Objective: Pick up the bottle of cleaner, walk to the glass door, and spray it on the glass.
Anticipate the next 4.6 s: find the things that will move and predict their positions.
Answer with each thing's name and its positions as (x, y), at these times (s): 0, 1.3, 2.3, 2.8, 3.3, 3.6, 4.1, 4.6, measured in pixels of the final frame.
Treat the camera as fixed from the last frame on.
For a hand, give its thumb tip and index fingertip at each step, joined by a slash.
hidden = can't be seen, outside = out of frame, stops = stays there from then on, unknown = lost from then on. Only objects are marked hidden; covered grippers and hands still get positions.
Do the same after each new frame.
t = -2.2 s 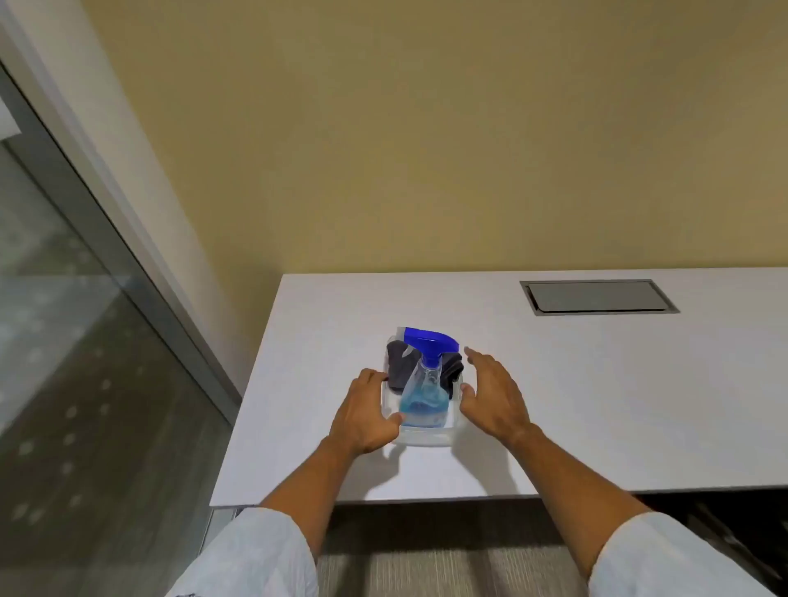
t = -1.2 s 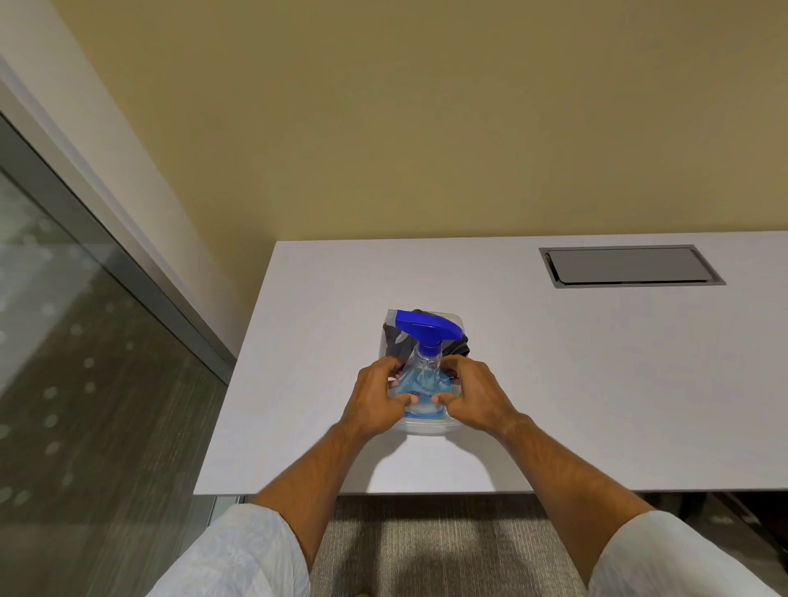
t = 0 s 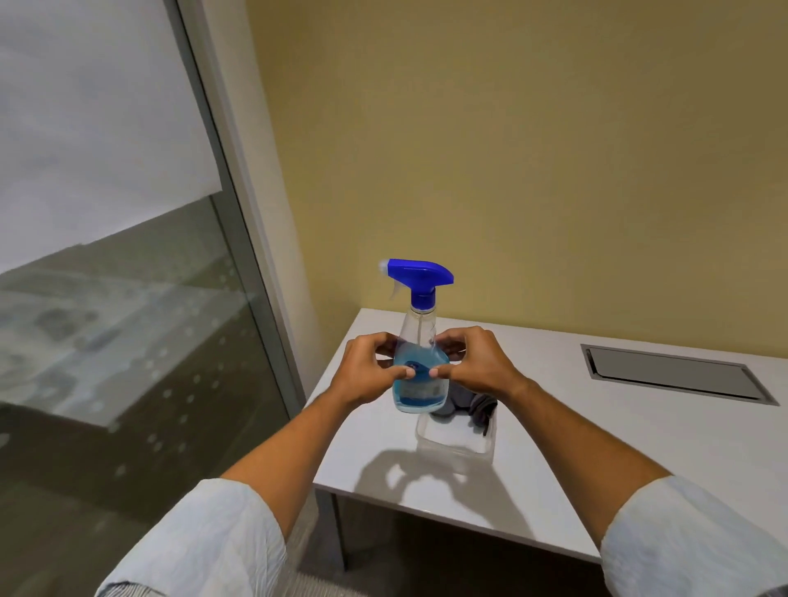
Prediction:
blue spray bottle of cleaner: (420, 346) outside hidden hidden hidden hidden hidden hidden
left hand: (413, 370)/(404, 346) outside unknown
right hand: (431, 374)/(435, 343) outside unknown

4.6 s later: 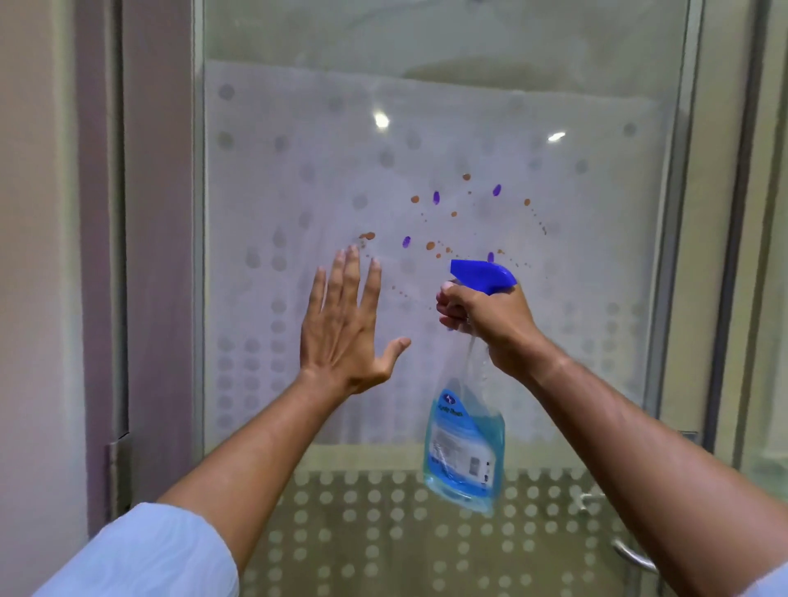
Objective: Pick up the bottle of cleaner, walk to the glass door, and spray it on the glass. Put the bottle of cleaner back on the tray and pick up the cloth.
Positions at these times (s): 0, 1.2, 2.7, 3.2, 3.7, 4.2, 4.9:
blue spray bottle of cleaner: (469, 396) (487, 253) (750, 493) outside outside outside outside
left hand: (404, 337)/(369, 259) (392, 254)/(348, 173) (739, 530)/(726, 476) outside outside outside outside
right hand: (444, 288)/(448, 289) (491, 147)/(483, 153) (748, 403)/(724, 383) outside outside outside unknown

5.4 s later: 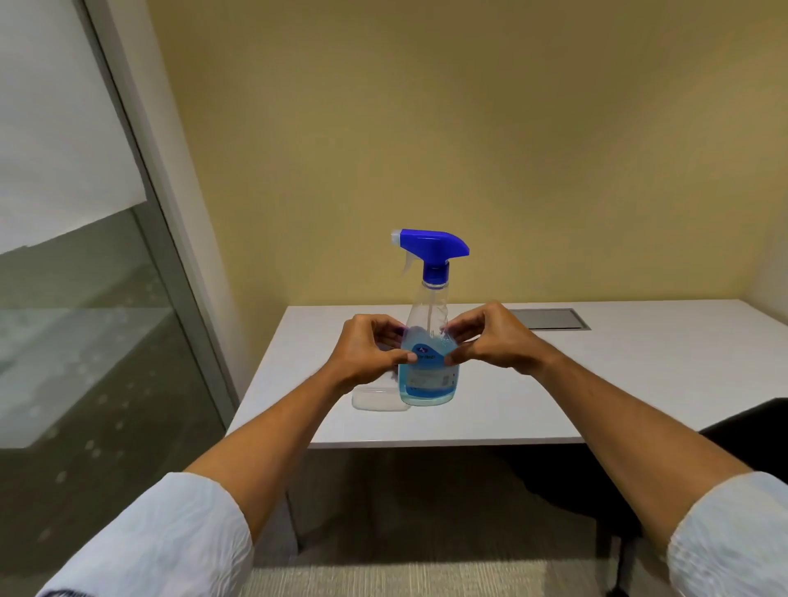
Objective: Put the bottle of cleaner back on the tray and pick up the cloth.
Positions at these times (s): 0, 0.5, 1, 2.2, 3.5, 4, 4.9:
blue spray bottle of cleaner: (428, 330) (459, 312) (446, 322) (445, 348) stops
left hand: (415, 352)/(407, 335) (449, 327)/(443, 311) (436, 334)/(433, 323) (436, 358)/(430, 348) (369, 355)/(358, 329) (369, 345)/(365, 335) (365, 329)/(368, 325)
right hand: (446, 359)/(442, 339) (468, 333)/(467, 316) (452, 341)/(455, 326) (450, 362)/(453, 349) (386, 348)/(402, 333) (396, 342)/(403, 336) (398, 333)/(402, 334)

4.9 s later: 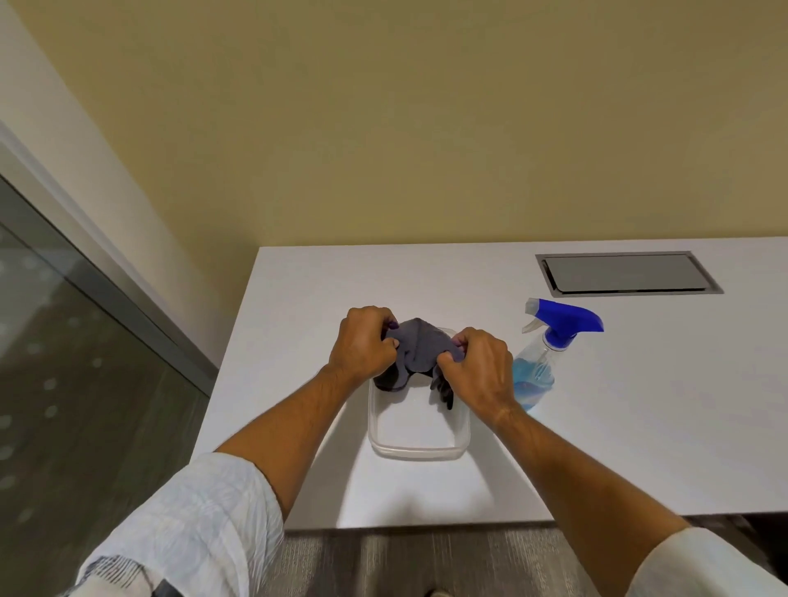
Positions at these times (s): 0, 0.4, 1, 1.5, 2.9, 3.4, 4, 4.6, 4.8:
dark gray cloth: (419, 351) (419, 354) (401, 378) (387, 382) (310, 361) outside hidden hidden hidden
left hand: (390, 339)/(394, 328) (380, 313)/(397, 303) (362, 314)/(407, 300) (355, 305)/(387, 276) (197, 315)/(177, 291) unknown
right hand: (450, 346)/(455, 343) (452, 372)/(461, 363) (436, 307)/(417, 279) (414, 299)/(396, 290) (396, 258)/(400, 241) (157, 435)/(162, 390) unknown

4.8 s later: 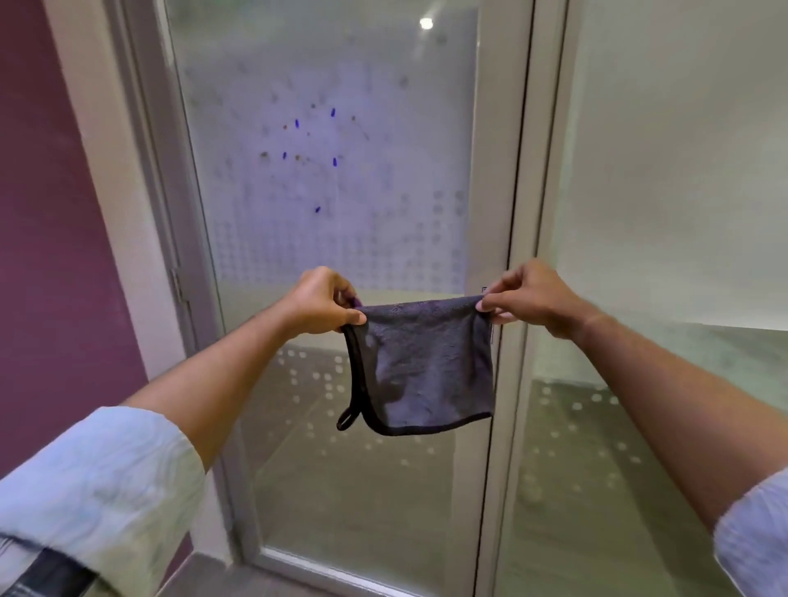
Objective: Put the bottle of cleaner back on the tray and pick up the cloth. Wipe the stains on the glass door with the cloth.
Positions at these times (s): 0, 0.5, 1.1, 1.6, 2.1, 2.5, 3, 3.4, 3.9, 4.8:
dark gray cloth: (424, 364) (327, 320) (297, 241) (281, 195) (290, 172) (287, 173) (289, 173) (303, 175) (358, 155) (363, 161)
left hand: (357, 320)/(351, 315) (272, 279)/(264, 276) (251, 203)/(246, 200) (242, 158)/(237, 156) (255, 130)/(255, 124) (254, 128)/(251, 116) (237, 127)/(222, 108) (239, 146)/(224, 120) stops
right hand: (480, 309)/(484, 308) (376, 270)/(377, 265) (334, 196)/(331, 191) (310, 149)/(306, 143) (308, 121)/(308, 119) (282, 144)/(300, 127) (255, 162)/(276, 127) (283, 168)/(290, 136) (339, 129)/(358, 105) (345, 143)/(361, 116)

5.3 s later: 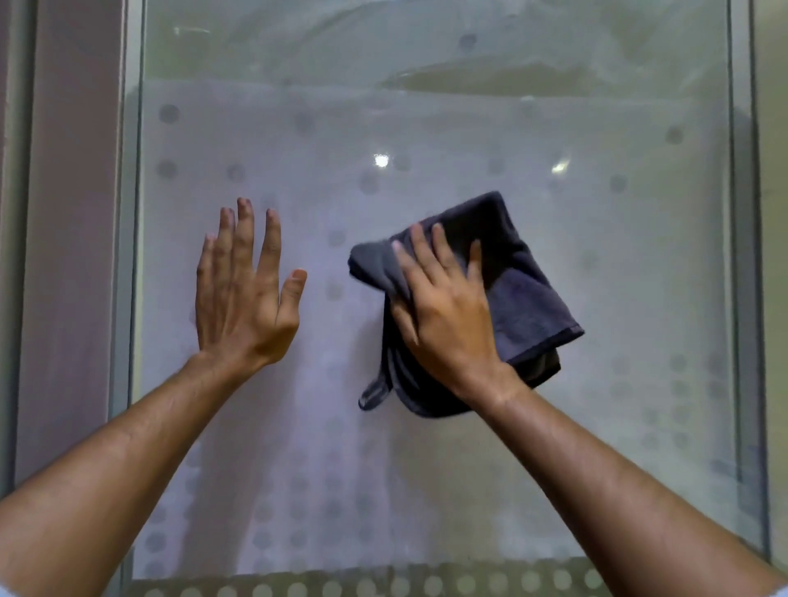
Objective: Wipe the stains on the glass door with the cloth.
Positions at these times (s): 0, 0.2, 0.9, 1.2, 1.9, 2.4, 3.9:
dark gray cloth: (465, 305) (533, 318) (513, 389) (548, 344) (573, 312) (568, 368) (454, 381)
left hand: (297, 270)/(266, 207) (301, 274)/(269, 207) (315, 289)/(287, 221) (317, 292)/(290, 226) (320, 301)/(291, 233) (323, 312)/(295, 246) (289, 314)/(255, 246)
right hand: (397, 297)/(401, 244) (486, 297)/(493, 245) (473, 377)/(467, 320) (503, 313)/(523, 258) (529, 296)/(540, 228) (532, 367)/(523, 301) (404, 383)/(374, 346)

